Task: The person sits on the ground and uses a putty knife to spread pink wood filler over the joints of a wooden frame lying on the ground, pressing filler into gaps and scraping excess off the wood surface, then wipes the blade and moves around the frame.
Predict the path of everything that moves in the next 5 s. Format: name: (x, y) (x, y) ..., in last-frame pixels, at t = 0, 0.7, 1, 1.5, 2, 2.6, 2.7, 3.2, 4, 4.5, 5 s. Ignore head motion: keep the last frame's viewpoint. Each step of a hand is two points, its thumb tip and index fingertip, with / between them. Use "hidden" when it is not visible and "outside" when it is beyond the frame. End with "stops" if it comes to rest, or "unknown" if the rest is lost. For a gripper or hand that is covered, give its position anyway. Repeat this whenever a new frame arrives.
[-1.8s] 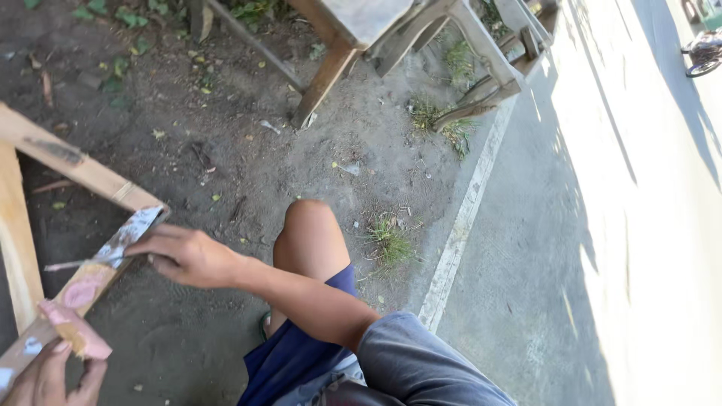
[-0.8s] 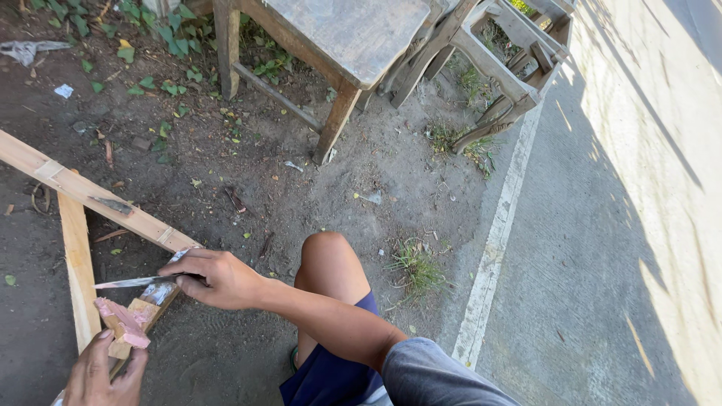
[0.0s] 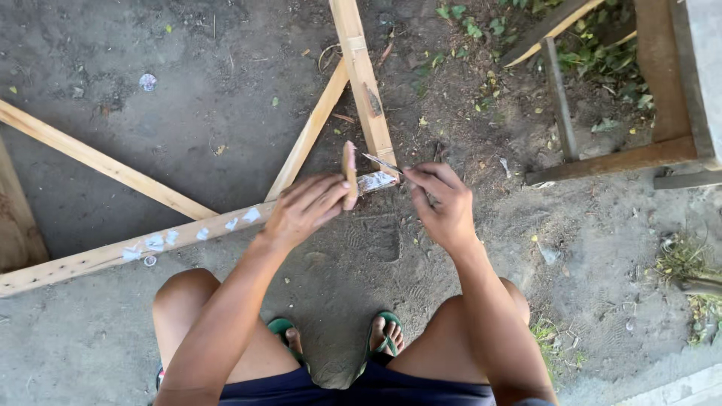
putty knife with dark handle: (395, 169) (407, 175) (399, 185) (404, 183) (400, 180) (382, 194) (379, 198) (378, 184) (361, 206) (375, 188) (374, 202)
small wood block coated with pink filler: (350, 174) (371, 186) (362, 180) (363, 181) (363, 184) (347, 181) (343, 180) (347, 185) (325, 175) (337, 186) (337, 186)
left hand: (347, 204)/(347, 181) (354, 211)/(372, 199) (349, 208)/(364, 192) (351, 209)/(364, 192) (347, 212)/(363, 195) (339, 212)/(345, 190) (336, 210)/(340, 187) (333, 216)/(344, 196) (324, 204)/(319, 182) (326, 214)/(334, 195) (329, 214)/(333, 193)
right hand: (415, 185)/(408, 168) (422, 185)/(412, 171) (419, 196)/(407, 182) (422, 198)/(413, 184) (414, 191)/(406, 177) (396, 206)/(387, 194) (393, 212)/(384, 200) (400, 203)/(387, 186) (374, 223)/(364, 208) (391, 203)/(379, 186) (395, 215)/(379, 201)

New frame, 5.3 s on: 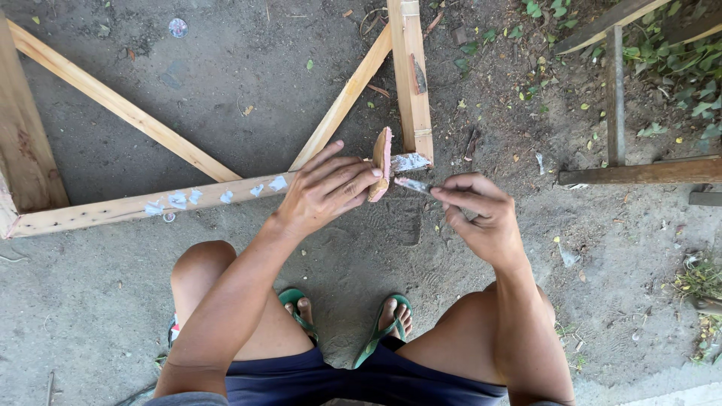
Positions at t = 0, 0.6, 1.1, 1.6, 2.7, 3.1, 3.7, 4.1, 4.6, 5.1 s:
putty knife with dark handle: (429, 189) (426, 194) (422, 197) (425, 193) (418, 187) (416, 194) (415, 193) (428, 171) (437, 164) (481, 155)
small wood block coated with pink filler: (381, 164) (388, 169) (384, 166) (382, 164) (371, 162) (376, 168) (374, 169) (369, 167) (368, 158) (377, 158)
left hand: (369, 192)/(378, 169) (372, 196)/(386, 176) (374, 191)/(379, 169) (369, 193)/(378, 169) (360, 189)/(360, 166) (364, 195)/(367, 173) (363, 194)/(364, 170) (360, 185)/(361, 168) (357, 175)/(359, 147) (365, 182)/(368, 158)
right hand: (446, 206)/(434, 189) (445, 211)/(431, 195) (438, 216)/(427, 199) (443, 208)/(431, 194) (430, 204)/(423, 187) (433, 211)/(421, 196) (428, 207)/(420, 199) (439, 190)/(434, 174) (445, 177)/(445, 155) (484, 169)/(491, 150)

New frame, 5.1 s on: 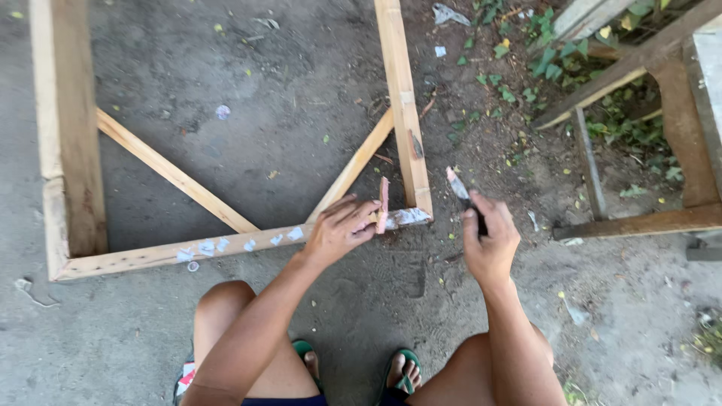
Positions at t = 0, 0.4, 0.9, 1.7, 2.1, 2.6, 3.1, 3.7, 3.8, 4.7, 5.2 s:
putty knife with dark handle: (466, 198) (470, 194) (469, 193) (425, 204) (432, 202) (442, 204) (452, 206) (421, 213) (421, 212) (447, 191) (450, 197)
small wood block coated with pink filler: (382, 204) (384, 206) (387, 206) (391, 209) (388, 210) (394, 220) (391, 214) (390, 213) (391, 213) (393, 221) (379, 202)
left hand: (372, 225)/(375, 203) (373, 224)/(378, 204) (376, 225)/(381, 204) (382, 231)/(386, 208) (381, 233)/(385, 209) (386, 241)/(391, 218) (383, 237)/(388, 211) (382, 236)/(386, 213) (383, 237)/(387, 214) (382, 240)/(383, 219) (370, 214)/(367, 192)
right hand: (470, 210)/(473, 194) (478, 207)/(480, 193) (475, 206)/(476, 191) (438, 219)/(434, 203) (443, 217)/(440, 205) (449, 215)/(448, 204) (455, 216)/(456, 204) (432, 223)/(428, 211) (430, 225)/(425, 211) (456, 210)/(452, 195) (465, 214)/(464, 198)

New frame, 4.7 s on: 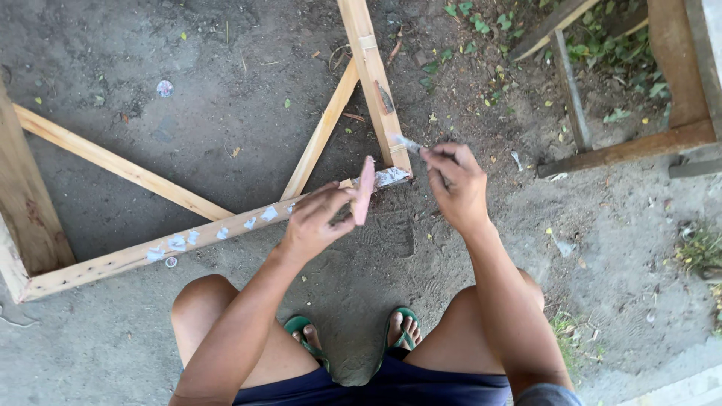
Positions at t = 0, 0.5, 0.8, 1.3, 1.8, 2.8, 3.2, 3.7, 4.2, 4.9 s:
putty knife with dark handle: (419, 149) (423, 155) (449, 141) (452, 147) (418, 164) (364, 197) (360, 199) (363, 187) (355, 188) (340, 201)
small wood block coated with pink filler: (363, 191) (349, 170) (344, 175) (347, 199) (318, 207) (309, 204) (312, 202) (295, 203) stops
left hand: (355, 212)/(351, 191) (341, 185)/(334, 161) (325, 183)/(332, 173) (328, 211)/(343, 203) (298, 218)/(322, 208) (292, 214)/(301, 209) (298, 211)/(303, 205) (282, 213)/(294, 205) (276, 215)/(292, 202) (274, 219)/(290, 202)
right hand: (431, 168)/(424, 153) (440, 171)/(438, 154) (460, 157)/(459, 141) (465, 161)/(462, 148) (432, 179)/(427, 164) (375, 203)/(367, 196) (372, 204)/(364, 198) (376, 189)/(369, 182) (368, 199)/(361, 190) (355, 213)/(347, 199)

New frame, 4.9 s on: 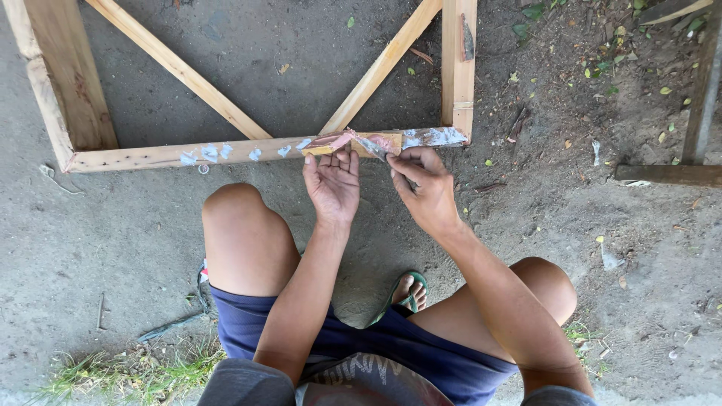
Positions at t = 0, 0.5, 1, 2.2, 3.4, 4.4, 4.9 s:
putty knife with dark handle: (382, 155) (374, 162) (503, 97) (563, 103) (558, 113) (553, 116) (575, 123)
small wood block coated with pink filler: (327, 143) (330, 143) (410, 171) (454, 175) (447, 148) stops
left hand: (308, 156)/(328, 140) (311, 158)/(327, 141) (398, 180)/(402, 172) (458, 192)/(454, 160) (447, 145)/(450, 147) (447, 142)/(448, 142) (445, 139)/(446, 139)
right hand: (395, 172)/(391, 155) (384, 179)/(379, 162) (501, 131)/(506, 107) (557, 131)/(569, 112) (556, 134)/(565, 115) (553, 132)/(562, 113) (572, 136)/(583, 117)

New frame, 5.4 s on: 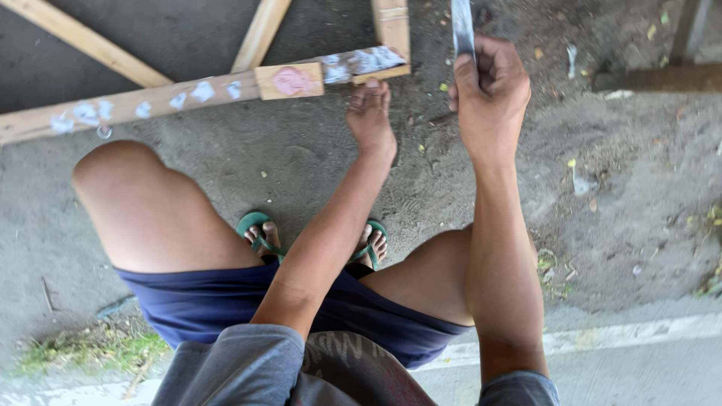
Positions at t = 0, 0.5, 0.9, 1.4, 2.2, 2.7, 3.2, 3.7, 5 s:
putty knife with dark handle: (464, 36) (412, 55) (377, 44) (387, 39) (341, 85) (333, 88) (335, 89) (337, 77) outside
left hand: (372, 65)/(375, 68) (353, 109)/(356, 98) (322, 113)/(329, 99) (252, 99)/(258, 87) (264, 102)/(264, 87) (262, 102)/(266, 83) (272, 117)/(263, 91) (269, 132)/(269, 127) outside
right hand: (462, 58)/(466, 52) (401, 79)/(411, 85) (369, 67)/(373, 66) (382, 59)/(387, 56) (355, 104)/(351, 82) (354, 105)/(350, 93) (363, 103)/(350, 91) (356, 90)/(353, 83) (377, 70)/(376, 74)

